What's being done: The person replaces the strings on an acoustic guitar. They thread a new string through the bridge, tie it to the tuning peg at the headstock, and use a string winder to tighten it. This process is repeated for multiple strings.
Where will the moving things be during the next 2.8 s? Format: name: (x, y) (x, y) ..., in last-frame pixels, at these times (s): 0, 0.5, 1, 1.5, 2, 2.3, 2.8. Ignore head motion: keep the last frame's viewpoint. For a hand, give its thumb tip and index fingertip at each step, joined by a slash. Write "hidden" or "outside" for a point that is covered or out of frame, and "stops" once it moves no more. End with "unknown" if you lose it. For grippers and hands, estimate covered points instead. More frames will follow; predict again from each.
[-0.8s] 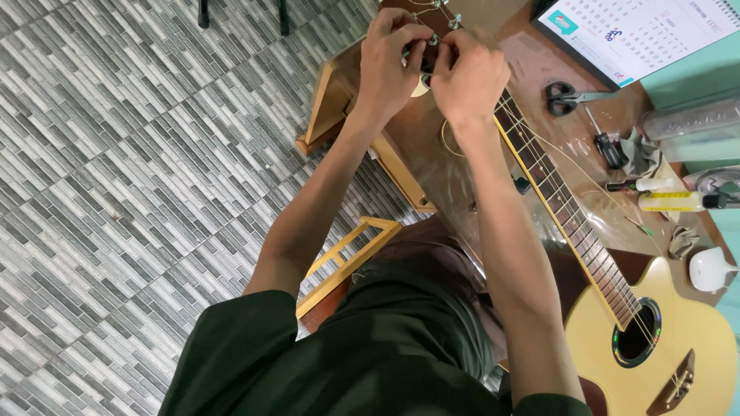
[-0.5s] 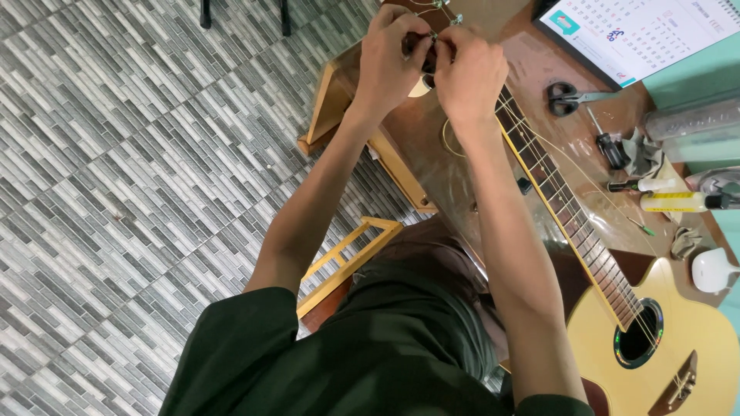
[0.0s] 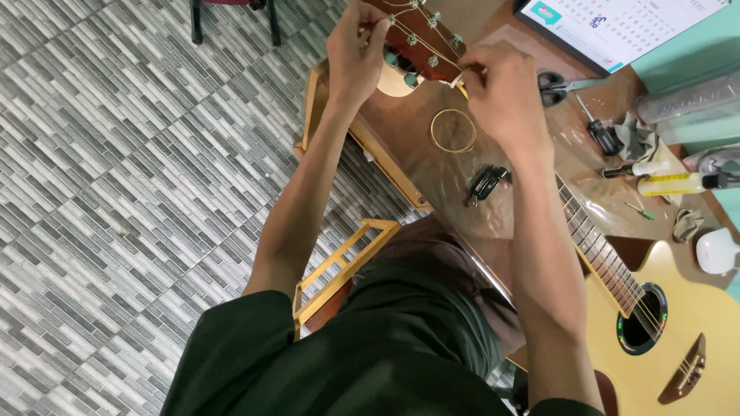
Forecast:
roll of masking tape: (397, 76) (397, 76) (397, 76) (397, 76) (413, 79) (408, 69) (438, 45)
uncoiled bronze guitar string: (458, 68) (470, 77) (487, 93) (510, 123) (519, 128) (524, 129) (513, 131)
left hand: (385, 22)/(384, 24) (380, 14)/(384, 20) (379, 20)/(378, 24) (383, 33)/(385, 32) (445, 105)/(398, 60) (435, 91)/(390, 53) (448, 90)/(415, 66)
right hand: (471, 70)/(457, 62) (490, 90)/(481, 85) (485, 122)/(489, 100) (536, 173)/(524, 135) (548, 175)/(531, 136) (543, 173)/(534, 140) (536, 179)/(525, 143)

